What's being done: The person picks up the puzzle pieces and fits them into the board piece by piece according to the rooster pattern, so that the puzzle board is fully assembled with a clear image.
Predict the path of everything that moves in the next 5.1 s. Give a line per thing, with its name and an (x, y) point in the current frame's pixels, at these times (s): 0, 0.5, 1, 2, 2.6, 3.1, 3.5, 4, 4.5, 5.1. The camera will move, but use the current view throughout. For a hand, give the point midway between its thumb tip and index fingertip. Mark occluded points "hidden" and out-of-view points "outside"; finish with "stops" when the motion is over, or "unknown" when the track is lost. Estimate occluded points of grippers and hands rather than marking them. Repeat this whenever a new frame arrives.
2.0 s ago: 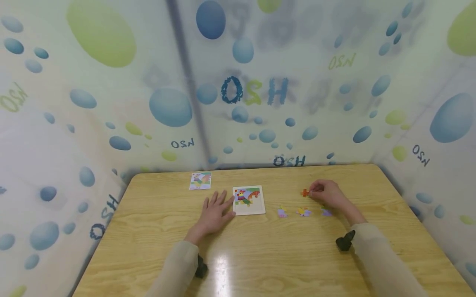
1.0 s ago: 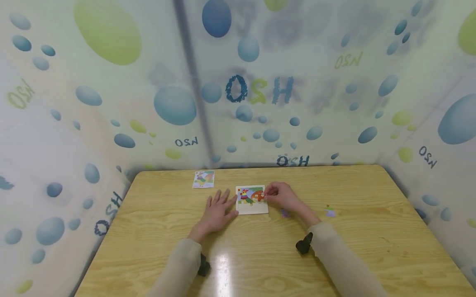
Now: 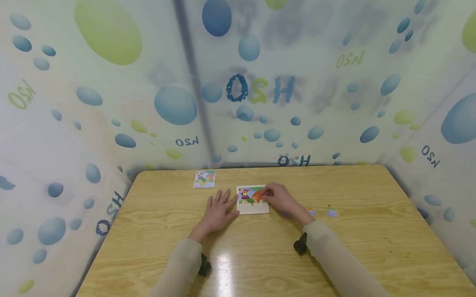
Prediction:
purple puzzle piece: (285, 214) (285, 214) (285, 214) (285, 214) (285, 212) (263, 204) (249, 204) (244, 206) stops
right hand: (258, 197) (258, 197) (275, 193) (283, 211) (282, 207) (260, 200) (248, 199) (241, 202) stops

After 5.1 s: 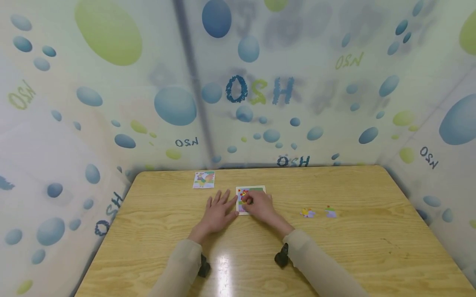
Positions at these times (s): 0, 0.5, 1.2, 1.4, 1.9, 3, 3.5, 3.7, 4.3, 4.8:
yellow and purple puzzle piece: (308, 213) (308, 213) (308, 213) (308, 213) (307, 213) (297, 209) (274, 206) (263, 204) (251, 206) (250, 206)
right hand: (239, 204) (246, 202) (303, 202) (307, 206) (305, 211) (296, 208) (274, 205) (262, 205) (252, 206) (250, 205)

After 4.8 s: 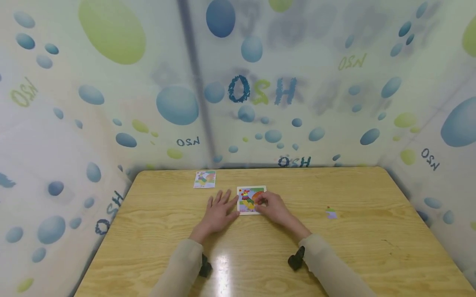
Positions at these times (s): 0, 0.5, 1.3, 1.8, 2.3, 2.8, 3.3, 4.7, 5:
green and purple puzzle piece: (332, 214) (332, 214) (332, 214) (332, 214) (332, 214) (332, 214) (331, 213) (287, 207) (273, 206)
right hand: (251, 205) (250, 206) (250, 207) (273, 199) (314, 199) (329, 209) (326, 211) (283, 204) (270, 203)

